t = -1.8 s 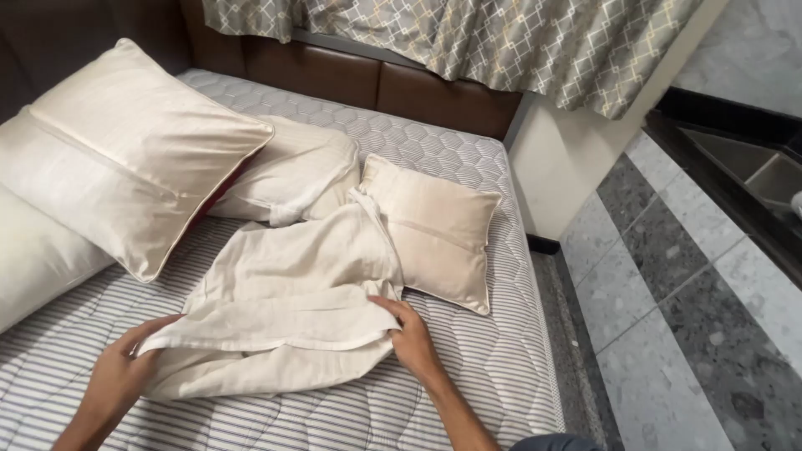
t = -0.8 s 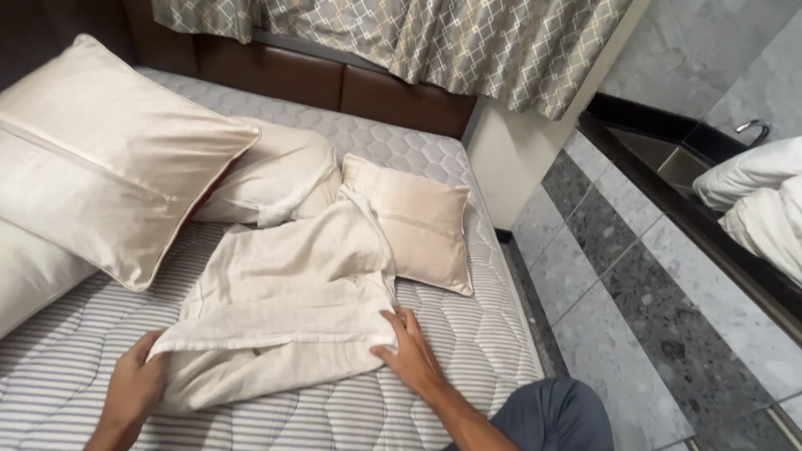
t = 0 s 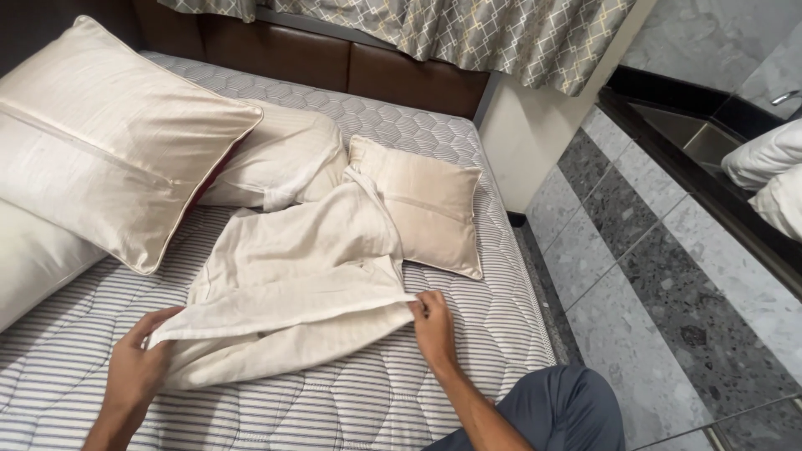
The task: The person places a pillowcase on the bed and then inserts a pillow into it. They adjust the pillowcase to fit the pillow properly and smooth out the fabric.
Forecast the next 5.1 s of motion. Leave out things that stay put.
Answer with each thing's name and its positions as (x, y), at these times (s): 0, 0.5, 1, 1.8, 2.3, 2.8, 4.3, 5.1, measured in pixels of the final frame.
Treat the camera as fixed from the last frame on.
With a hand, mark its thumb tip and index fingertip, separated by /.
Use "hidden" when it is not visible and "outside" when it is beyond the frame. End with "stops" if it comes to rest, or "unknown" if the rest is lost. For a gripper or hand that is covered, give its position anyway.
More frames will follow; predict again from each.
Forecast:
cream cloth pillowcase: (305, 286) (307, 288) (302, 292) (295, 287) (286, 288) (286, 295) (303, 286) (301, 284)
left hand: (173, 340)/(182, 313) (206, 360)/(213, 336) (221, 347)/(219, 326) (236, 340)/(232, 335) (241, 335)/(234, 332) (260, 354)/(246, 346) (229, 233)/(215, 253) (224, 189)/(228, 220)
right hand: (412, 304)/(414, 299) (399, 301)/(392, 303) (403, 319)/(386, 305) (331, 322)/(333, 316) (321, 278)/(332, 285) (318, 206)/(317, 173) (365, 178)/(376, 182) (366, 183)/(375, 177)

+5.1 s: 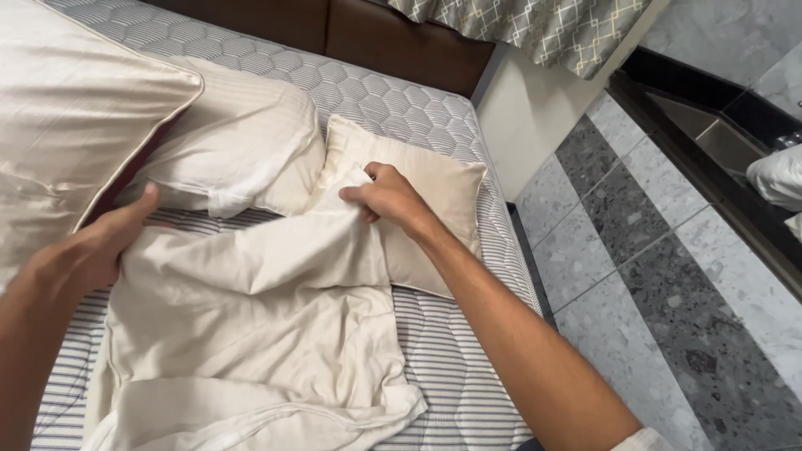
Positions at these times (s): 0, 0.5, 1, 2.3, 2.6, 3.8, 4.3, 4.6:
cream cloth pillowcase: (257, 319) (253, 317) (249, 284) (226, 274) (237, 294) (228, 350) (230, 359) (221, 358)
left hand: (157, 192)/(168, 227) (172, 266)/(175, 258) (127, 179)/(123, 156) (112, 212)/(154, 176) (157, 263)/(179, 226) (186, 438)/(173, 403) (160, 426)/(158, 400) (110, 442)/(115, 399)
right hand: (346, 194)/(360, 183) (363, 179)/(365, 178) (354, 160)/(353, 162) (330, 262)/(319, 241) (297, 360)/(294, 306) (302, 423)/(302, 395) (350, 408)/(327, 377) (398, 389)/(391, 343)

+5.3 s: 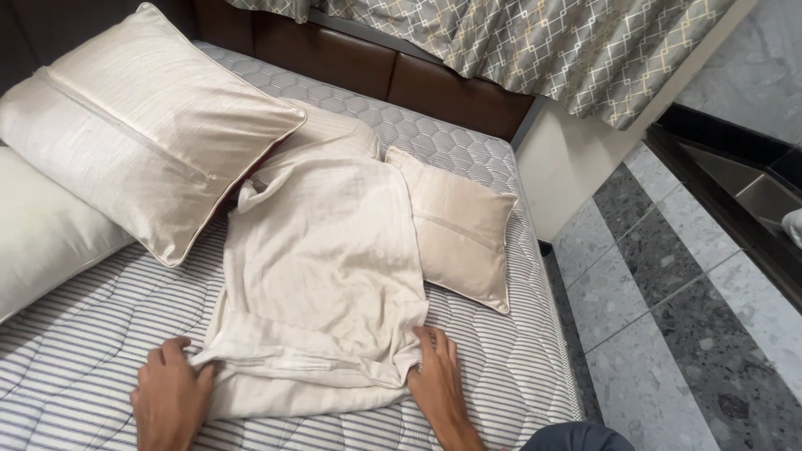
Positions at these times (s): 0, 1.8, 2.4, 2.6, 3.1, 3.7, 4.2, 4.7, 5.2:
cream cloth pillowcase: (323, 286) (224, 203) stops
long white pillow: (44, 232) (44, 232) (44, 232) outside outside outside outside outside outside
left hand: (214, 365)/(188, 342) (74, 346)/(51, 323) outside outside outside outside outside outside outside

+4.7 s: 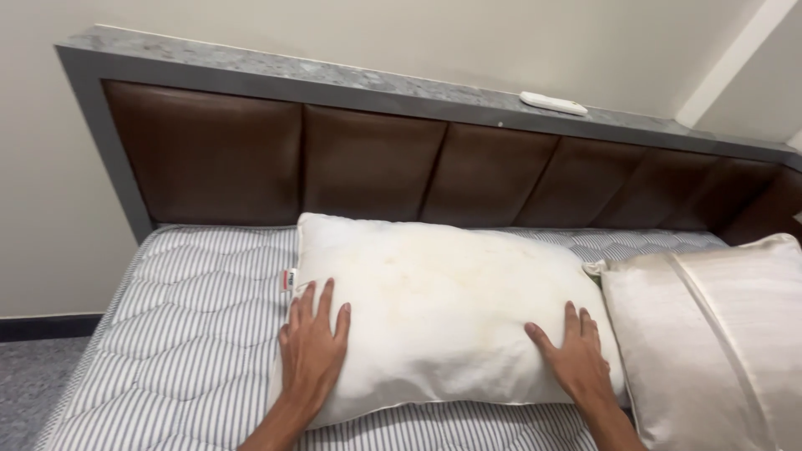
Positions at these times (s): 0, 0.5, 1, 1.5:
long white pillow: (445, 313) (442, 319) (429, 313) (413, 301)
left hand: (345, 310)/(327, 285) (344, 315)/(341, 287) (349, 303)/(334, 281) (326, 289)/(303, 268)
right hand: (527, 329)/(572, 307) (554, 325)/(599, 318) (573, 328)/(599, 330) (566, 337)/(568, 335)

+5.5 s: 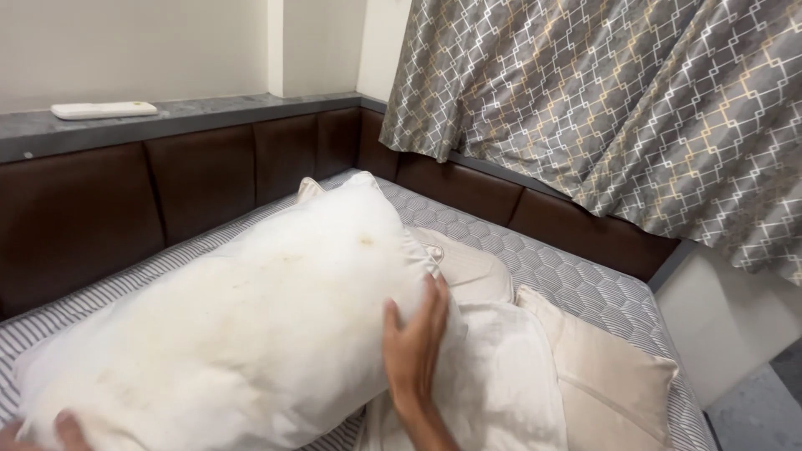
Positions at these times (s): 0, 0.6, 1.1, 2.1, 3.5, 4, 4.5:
long white pillow: (244, 328) (256, 357) (252, 365) (497, 379) outside outside outside
left hand: (102, 407)/(65, 393) (244, 327)/(213, 298) (225, 343)/(220, 341) (423, 337)/(430, 337) outside unknown
right hand: (388, 303)/(436, 279) (369, 276)/(425, 249) (363, 278)/(387, 263) (704, 246)/(692, 269) (484, 328)/(497, 358) (532, 408)/(544, 437) outside

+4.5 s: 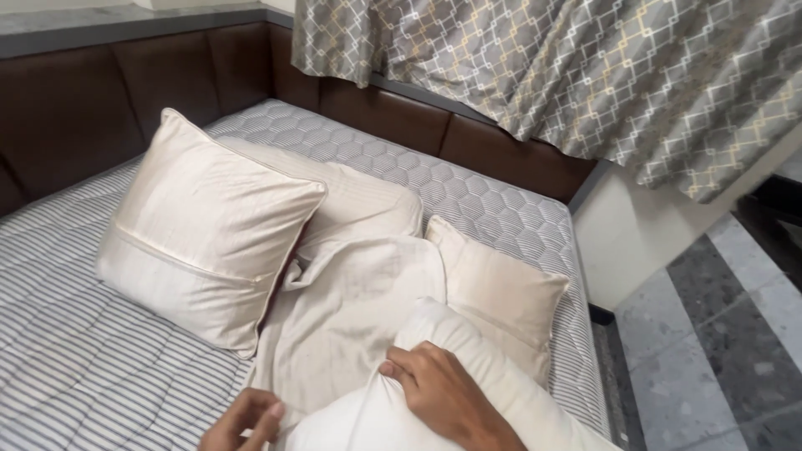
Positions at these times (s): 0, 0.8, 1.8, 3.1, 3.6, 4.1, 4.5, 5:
cream cloth pillowcase: (345, 319) (342, 334) (327, 333) (316, 333) (336, 318) (352, 316) (364, 325) (368, 323)
long white pillow: (451, 407) (465, 412) outside outside outside outside outside outside
left hand: (284, 408)/(279, 412) (367, 445)/(370, 409) (327, 328)/(323, 329) (327, 347)/(331, 323) (369, 308)/(348, 316) (381, 330)/(363, 333) (370, 336)/(355, 333) (354, 353)/(349, 334)
right hand: (388, 371)/(391, 373) (377, 381)/(390, 388) outside outside unknown

